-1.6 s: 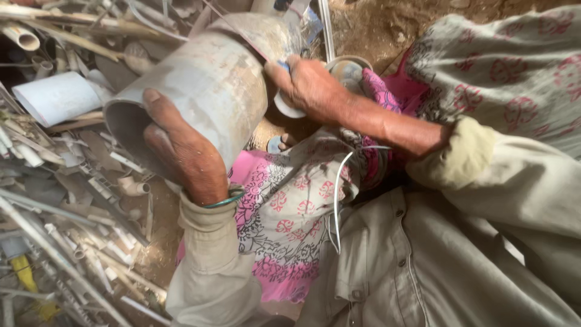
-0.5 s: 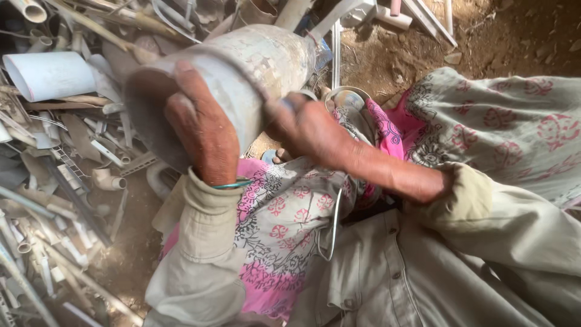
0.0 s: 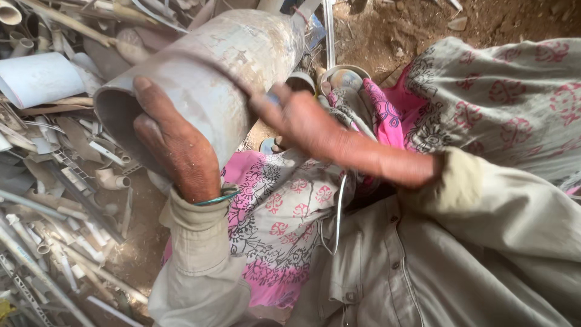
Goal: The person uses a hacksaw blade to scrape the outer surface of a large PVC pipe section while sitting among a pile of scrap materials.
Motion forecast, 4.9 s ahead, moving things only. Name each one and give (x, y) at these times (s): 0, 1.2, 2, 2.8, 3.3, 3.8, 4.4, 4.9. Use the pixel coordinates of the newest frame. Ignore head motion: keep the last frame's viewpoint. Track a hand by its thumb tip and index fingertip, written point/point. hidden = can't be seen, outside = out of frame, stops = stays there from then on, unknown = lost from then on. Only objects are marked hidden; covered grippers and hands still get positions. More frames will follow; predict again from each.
large gray PVC pipe section: (204, 84) (209, 85) (201, 76) (214, 87) (212, 72) (198, 86) (199, 80) (201, 81)
red hacksaw blade with blue grip: (213, 65) (207, 74) (148, 47) (232, 40) (143, 53) (204, 51) (136, 60) (228, 48)
left hand: (147, 82)/(183, 78) (144, 92)/(135, 81) (121, 86)/(118, 71) (148, 81)/(177, 77) (123, 81)/(108, 69) (114, 95)/(101, 76) (104, 86)/(98, 70) (107, 84)/(107, 78)
right hand: (252, 118)/(266, 115) (251, 109)/(269, 111) (243, 110)/(260, 102) (258, 78)/(271, 94) (246, 121)/(261, 112) (249, 105)/(265, 100) (239, 126)/(251, 118) (262, 98)/(251, 83)

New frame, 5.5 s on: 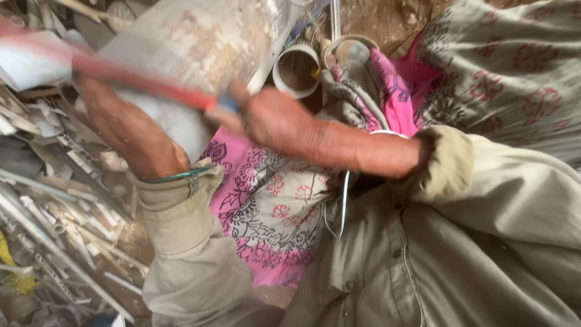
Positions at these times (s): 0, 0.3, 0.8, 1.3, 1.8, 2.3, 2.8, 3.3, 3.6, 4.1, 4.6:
large gray PVC pipe section: (186, 62) (193, 72) (198, 84) (202, 84) (204, 80) (205, 82) (210, 79) (215, 76) (213, 73) (216, 79) (211, 80)
red hacksaw blade with blue grip: (113, 73) (127, 62) (247, 36) (245, 31) (257, 16) (196, 37) (234, 11) (175, 25) (203, 14) (215, 13) (239, 3)
left hand: (137, 103)/(96, 80) (111, 94)/(101, 68) (120, 98)/(117, 84) (125, 91)/(148, 74) (152, 82)/(156, 70) (138, 91)/(150, 73) (159, 97)/(143, 82) (166, 83)/(166, 74) (170, 85)/(154, 73) (164, 77)/(192, 76) (154, 98)/(144, 82)
right hand: (225, 118)/(247, 104) (235, 119)/(250, 101) (279, 66)/(293, 77) (275, 89)/(278, 74) (293, 52)/(284, 67) (265, 101)/(269, 107) (274, 64)/(285, 88) (258, 89)/(258, 95) (270, 75)/(282, 91) (264, 66)/(281, 92) (272, 56)/(274, 66)

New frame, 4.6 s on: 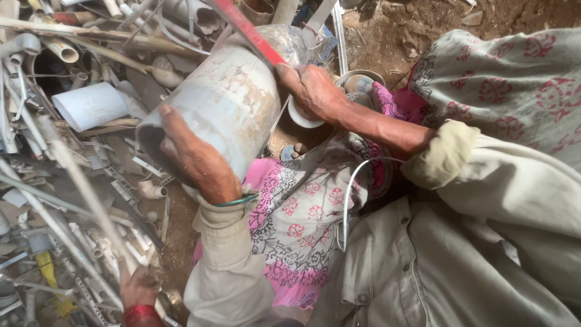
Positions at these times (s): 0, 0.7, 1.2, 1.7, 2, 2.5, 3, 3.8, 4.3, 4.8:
large gray PVC pipe section: (223, 100) (222, 97) (223, 99) (217, 96) (214, 96) (217, 99) (215, 103) (218, 103) (214, 108) (212, 101)
red hacksaw blade with blue grip: (247, 29) (220, 52) (246, 35) (204, 46) (185, 62) (220, 39) (233, 24) (186, 70) (261, 36) (198, 69)
left hand: (172, 119)/(163, 105) (185, 116)/(164, 98) (168, 119)/(161, 104) (153, 113)/(152, 98) (133, 111)/(151, 97) (139, 114)/(144, 101) (150, 123)/(161, 106) (160, 108)/(168, 96) (138, 116)/(160, 102) (122, 115)/(131, 98)
right hand: (279, 75)/(281, 84) (271, 98)/(275, 103) (273, 73)/(269, 65) (270, 96)/(276, 98) (256, 108)/(266, 110) (268, 89)/(276, 86) (268, 69)/(285, 93) (269, 116)/(271, 118) (280, 73)/(288, 89) (266, 119)/(272, 116)

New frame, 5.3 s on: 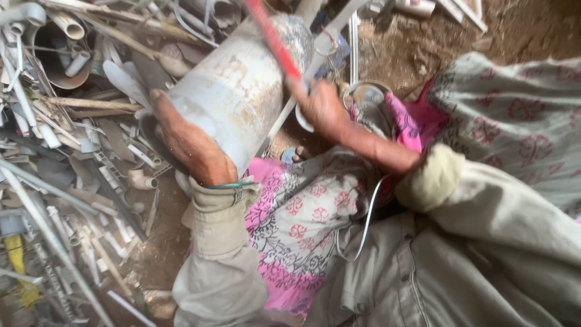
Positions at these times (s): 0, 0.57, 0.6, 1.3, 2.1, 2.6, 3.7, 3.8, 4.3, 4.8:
large gray PVC pipe section: (229, 95) (232, 90) (232, 91) (229, 104) (237, 106) (237, 105) (230, 102) (230, 106) (229, 101) (232, 96)
red hacksaw blade with blue grip: (272, 38) (274, 43) (288, 33) (303, 26) (260, 38) (290, 23) (238, 58) (274, 34) (257, 52) (248, 58)
left hand: (151, 95)/(148, 78) (163, 87)/(167, 71) (166, 87)/(173, 72) (220, 112)/(214, 95) (243, 117)/(235, 97) (251, 119)/(241, 92) (199, 88)/(225, 121) (200, 98)/(220, 108) (191, 89)/(219, 113) (165, 92)/(175, 84)
right hand: (288, 83)/(292, 89) (292, 83)/(300, 94) (297, 69)/(304, 90) (322, 87)/(328, 108) (310, 114)/(309, 121) (312, 83)/(317, 97) (286, 127)/(281, 129) (304, 95)/(312, 113) (292, 112)/(292, 119) (295, 131)/(312, 123)

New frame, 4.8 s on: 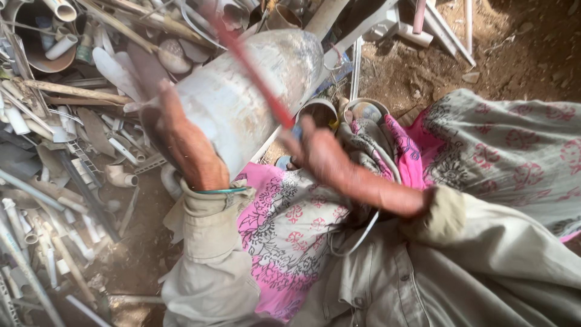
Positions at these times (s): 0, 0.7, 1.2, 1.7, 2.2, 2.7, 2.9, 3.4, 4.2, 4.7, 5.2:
large gray PVC pipe section: (234, 102) (222, 102) (230, 98) (232, 100) (235, 109) (242, 102) (244, 102) (233, 101) (232, 101) (232, 97) (229, 93)
red hacksaw blade with blue grip: (250, 68) (228, 81) (314, 55) (274, 35) (300, 71) (313, 68) (310, 65) (290, 67) (313, 58) (300, 57) (255, 52)
left hand: (169, 90)/(176, 83) (167, 104)/(173, 86) (229, 106)/(223, 92) (193, 92)/(202, 88) (233, 96)/(236, 118) (261, 96)/(249, 128) (263, 96)/(255, 135) (210, 106)/(218, 99) (197, 104)/(198, 99) (194, 87)/(216, 95) (182, 87)/(208, 88)
right hand: (288, 142)/(304, 136) (281, 155)/(288, 151) (327, 112)/(338, 115) (326, 112)/(341, 85) (314, 130)/(326, 113) (315, 130)/(325, 119) (318, 132)/(325, 124) (316, 130)/(321, 122) (329, 111)/(333, 117) (322, 103)/(320, 120) (279, 111)/(280, 133)

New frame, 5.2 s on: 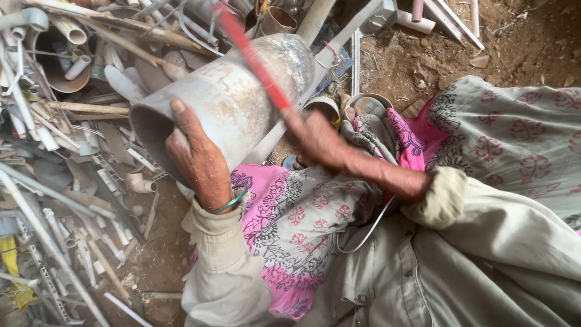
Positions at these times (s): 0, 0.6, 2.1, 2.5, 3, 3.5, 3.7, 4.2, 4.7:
red hacksaw blade with blue grip: (252, 59) (283, 53) (279, 62) (262, 63) (215, 83) (276, 60) (239, 78) (264, 69) (293, 51)
left hand: (177, 104)/(206, 100) (186, 106)/(214, 103) (186, 97)/(213, 104) (184, 95)/(219, 108) (183, 99)/(226, 110) (182, 102)/(219, 103) (183, 99)/(210, 102) (195, 96)/(220, 112) (201, 99)/(218, 118)
right hand: (280, 115)/(284, 137) (301, 96)/(309, 130) (294, 106)/(302, 133) (282, 113)/(289, 141) (267, 147)/(275, 170) (294, 102)/(302, 132) (274, 136)/(286, 160) (283, 116)/(289, 144) (300, 93)/(308, 127)

